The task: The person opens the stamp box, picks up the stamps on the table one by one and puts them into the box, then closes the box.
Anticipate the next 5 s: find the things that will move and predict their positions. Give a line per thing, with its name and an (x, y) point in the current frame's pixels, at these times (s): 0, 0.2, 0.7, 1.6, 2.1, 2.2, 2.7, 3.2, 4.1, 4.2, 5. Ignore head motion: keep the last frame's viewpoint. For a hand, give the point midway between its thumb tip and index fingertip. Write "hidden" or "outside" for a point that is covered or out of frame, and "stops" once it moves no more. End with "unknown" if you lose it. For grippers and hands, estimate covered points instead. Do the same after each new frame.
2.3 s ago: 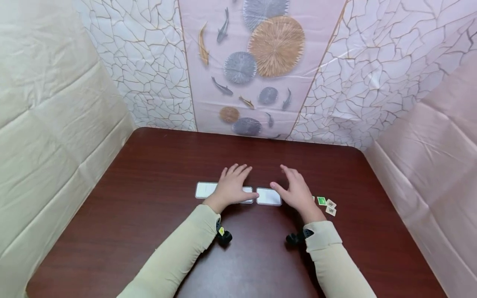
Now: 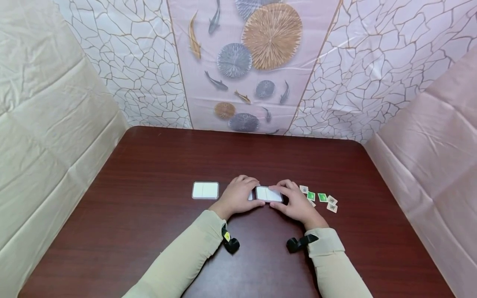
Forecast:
white stamp box base: (268, 195) (269, 194) (269, 193) (271, 191) (271, 190) stops
left hand: (266, 192) (267, 192) (268, 191) (265, 190) (264, 189) (264, 189) (264, 186) (263, 182) (266, 183) stops
right hand: (274, 195) (274, 195) (276, 193) (280, 190) (282, 188) (282, 187) (283, 187) (281, 181) (283, 181) (281, 182) (279, 187)

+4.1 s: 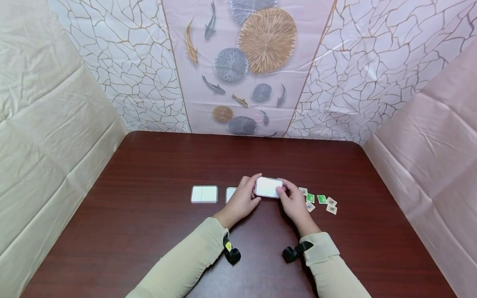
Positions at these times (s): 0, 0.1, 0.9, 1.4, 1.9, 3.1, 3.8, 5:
clear plastic box lid: (269, 187) (268, 187) (268, 188) (268, 188) (270, 191) (270, 186) (259, 171) (263, 168)
left hand: (264, 185) (263, 184) (264, 187) (264, 188) (264, 192) (265, 186) (258, 172) (242, 183)

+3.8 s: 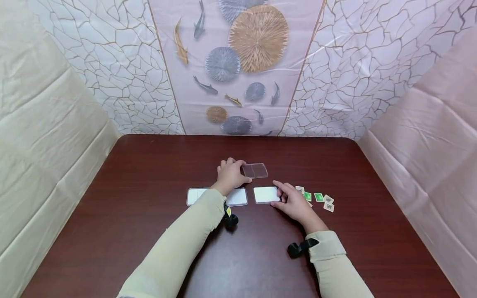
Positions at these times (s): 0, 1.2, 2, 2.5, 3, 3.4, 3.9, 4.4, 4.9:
clear plastic box lid: (236, 196) (236, 196) (228, 196) (228, 196) (229, 195) (230, 191) (228, 179) (230, 172) (230, 169)
left hand: (254, 172) (238, 184) (235, 197) (236, 196) (237, 195) (236, 191) (232, 179) (232, 172) (230, 168)
right hand: (276, 192) (273, 187) (244, 195) (244, 196) (245, 195) (246, 189) (249, 185) (247, 189) (246, 190)

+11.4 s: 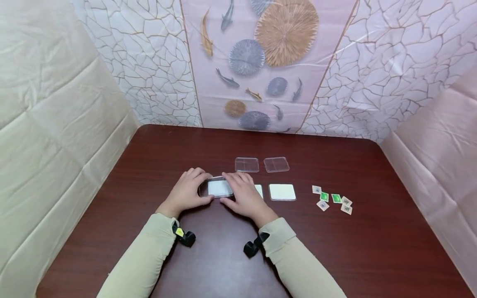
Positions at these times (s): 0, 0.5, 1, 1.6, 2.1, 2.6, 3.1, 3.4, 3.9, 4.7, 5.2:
clear plastic box lid: (215, 185) (214, 166) stops
white stamp box base: (220, 189) (219, 188) (218, 188) (217, 189) (211, 195) stops
beige postage stamp: (317, 190) (317, 190) (317, 190) (317, 190) (317, 190) (317, 190) (315, 190) (315, 188) (299, 182) (275, 190) (275, 191)
left hand: (217, 187) (217, 166) (219, 163) (226, 186) (219, 191) (238, 195) (259, 198) (259, 198) (263, 195) (274, 192) (275, 192)
right hand: (227, 185) (227, 189) (228, 192) (245, 184) (299, 178) (325, 182) (319, 187) (318, 185) (305, 179) (278, 185) (278, 187)

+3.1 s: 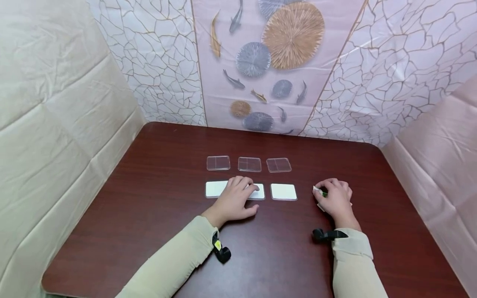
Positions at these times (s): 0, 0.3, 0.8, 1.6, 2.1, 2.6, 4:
beige postage stamp: (317, 190) (317, 189) (301, 182) (278, 190) stops
left hand: (261, 197) (261, 196) (265, 194) (276, 191) stops
right hand: (321, 188) (319, 186) (307, 180) (281, 185) (281, 186) (318, 185) (329, 208)

